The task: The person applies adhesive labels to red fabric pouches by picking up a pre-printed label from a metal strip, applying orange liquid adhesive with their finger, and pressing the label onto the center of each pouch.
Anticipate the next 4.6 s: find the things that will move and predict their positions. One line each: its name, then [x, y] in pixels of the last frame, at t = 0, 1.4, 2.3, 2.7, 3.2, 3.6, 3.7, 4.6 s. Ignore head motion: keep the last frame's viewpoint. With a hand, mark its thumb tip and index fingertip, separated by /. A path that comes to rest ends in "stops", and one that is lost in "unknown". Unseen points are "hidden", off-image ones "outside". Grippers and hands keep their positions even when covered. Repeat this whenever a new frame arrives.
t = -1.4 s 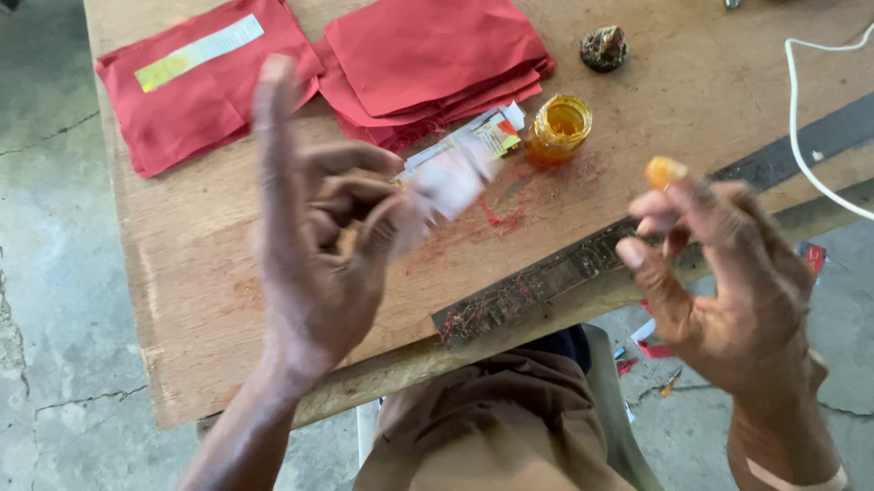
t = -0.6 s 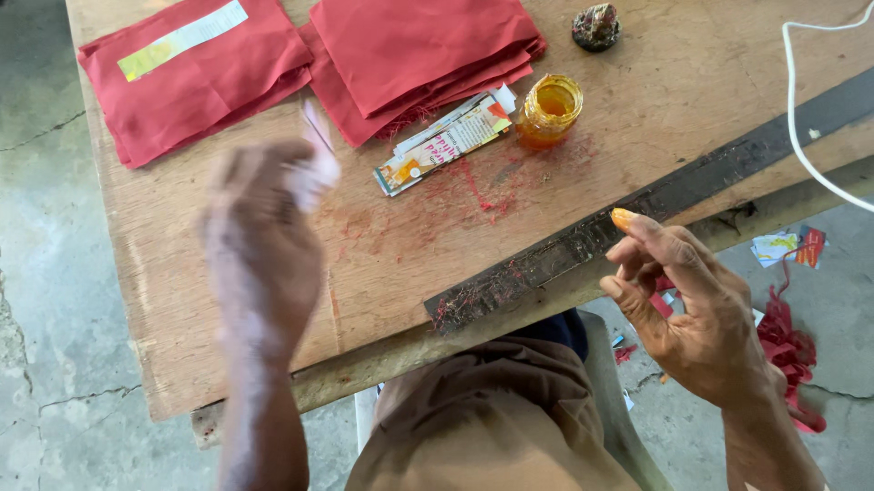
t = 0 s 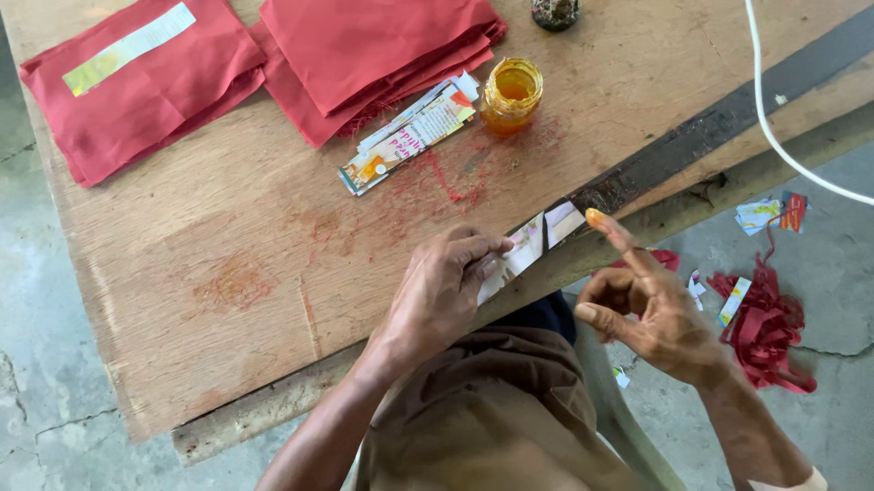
printed paper label strip: [527, 245] [511, 254] stops
left hand: [497, 264]/[510, 247] [458, 266]/[470, 242] [433, 255]/[433, 242] stops
right hand: [581, 315]/[599, 216] [519, 345]/[512, 258] [565, 302]/[577, 201] [541, 324]/[521, 241] [524, 341]/[475, 280] [546, 147]/[530, 84] [529, 141]/[515, 84] [567, 299]/[567, 199]

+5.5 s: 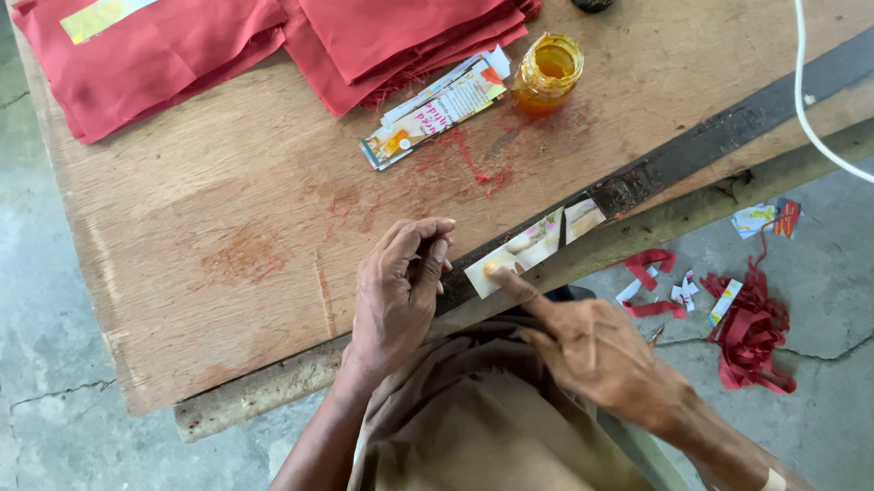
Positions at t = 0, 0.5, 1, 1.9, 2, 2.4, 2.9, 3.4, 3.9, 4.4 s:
left hand: [445, 241]/[447, 226] [435, 238]/[436, 214] [450, 251]/[448, 231] [481, 302]/[479, 283] [482, 301]/[479, 288] [482, 295]/[477, 263] [454, 265]/[444, 244] [441, 252]/[435, 242] stops
right hand: [521, 334]/[493, 255] [548, 316]/[516, 246] [532, 325]/[485, 262] [528, 336]/[522, 275] [523, 317]/[526, 267] [496, 275]/[501, 254] [512, 321]/[501, 230] [489, 332]/[505, 203] [496, 318]/[488, 257] [531, 258]/[533, 241]

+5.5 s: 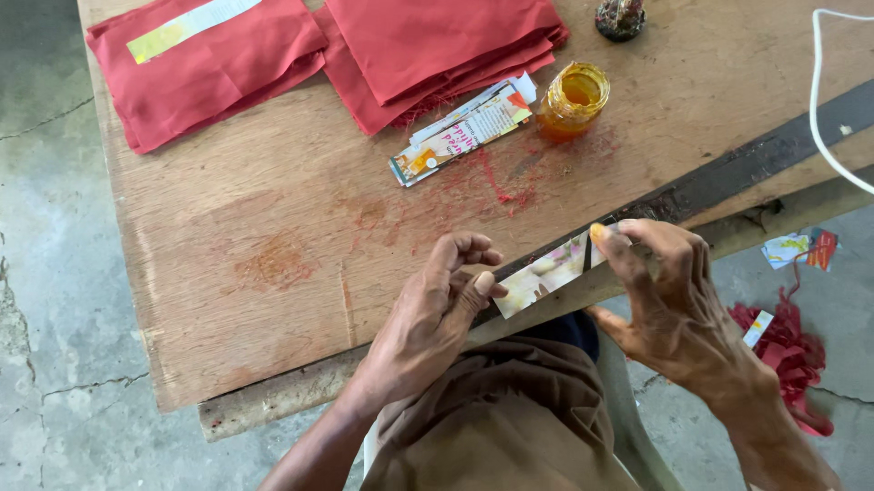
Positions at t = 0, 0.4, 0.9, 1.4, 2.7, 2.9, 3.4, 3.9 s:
printed paper label strip: [557, 269] [555, 267] [555, 267] [555, 267] [643, 247] [550, 277] [547, 261] [540, 255]
red fabric pouch piece: [437, 31] [437, 31] [437, 31] [437, 31] [437, 31] [437, 31] [437, 15] [422, 16]
left hand: [494, 281]/[491, 255] [481, 269]/[480, 253] [475, 270]/[477, 254] [471, 271]/[471, 252] [412, 161]/[432, 130] [417, 87]/[419, 47] [414, 46]/[400, 43] [386, 9]/outside
right hand: [588, 321]/[605, 236] [546, 328]/[544, 261] [524, 301]/[521, 254] [511, 325]/[510, 267] [663, 274]/[676, 258] [589, 282]/[597, 260] [584, 264]/[594, 245] [579, 255]/[584, 238]

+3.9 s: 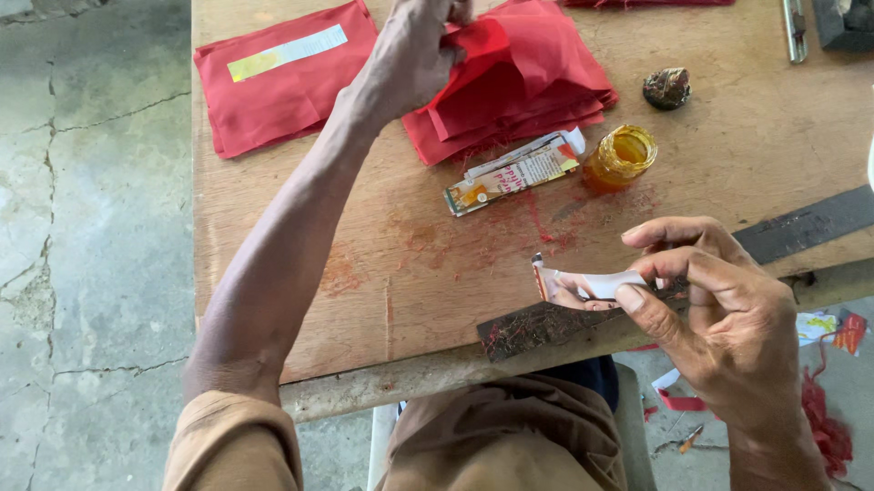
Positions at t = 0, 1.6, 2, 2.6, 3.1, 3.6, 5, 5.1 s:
printed paper label strip: [583, 288] [598, 298] [574, 296] [542, 276] [477, 282] [348, 235] [336, 263] [327, 264]
red fabric pouch piece: [498, 61] hidden [315, 237] [338, 297] stops
right hand: [625, 292]/[630, 276] [650, 307]/[651, 294] [617, 301]/[623, 291] [576, 285]/[577, 273] [556, 270]/[545, 250] [431, 214]/[431, 207] [398, 237]/[405, 216] [412, 221]/[414, 189]

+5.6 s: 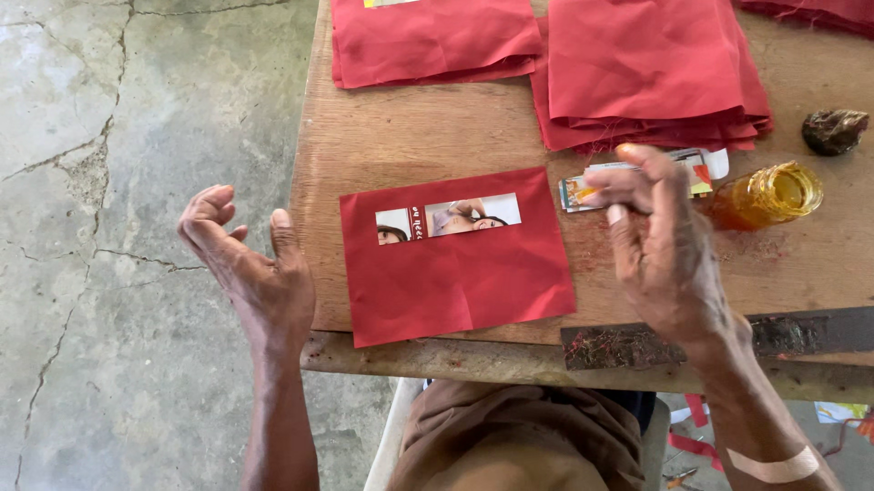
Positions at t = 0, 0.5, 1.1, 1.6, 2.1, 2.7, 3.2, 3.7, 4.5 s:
left hand: [284, 214]/[231, 190] [330, 213]/[250, 177] [365, 233]/[280, 178] [363, 232]/[284, 178] [327, 219]/[276, 182] [395, 246]/[285, 172] [319, 215]/[237, 178] [378, 223]/[297, 159] [419, 253]/[381, 198]
right hand: [616, 199]/[629, 152] [573, 234]/[581, 180] [548, 251]/[545, 186] [548, 250]/[548, 182] [556, 241]/[568, 172] [572, 233]/[597, 169] [551, 248]/[578, 182] [436, 267]/[451, 193] [516, 250]/[515, 190]

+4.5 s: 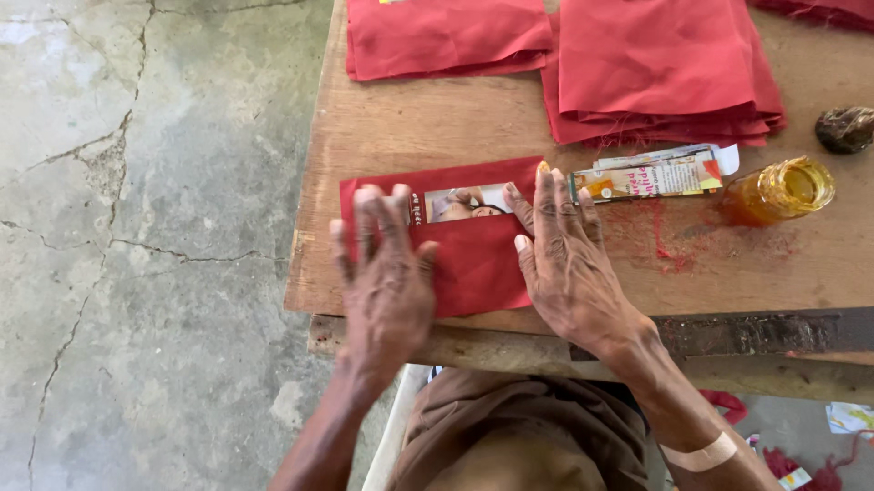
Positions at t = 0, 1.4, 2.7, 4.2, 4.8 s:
printed paper label strip: [444, 206] [474, 201] hidden outside outside
red fabric pouch piece: [453, 241] [459, 253] [605, 213] [445, 0] outside
left hand: [424, 242]/[386, 187] [459, 216]/[372, 51] [571, 173]/outside outside outside
right hand: [521, 240]/[521, 180] [461, 223]/[441, 40] [584, 166]/outside [676, 68]/outside [723, 301]/[743, 244]

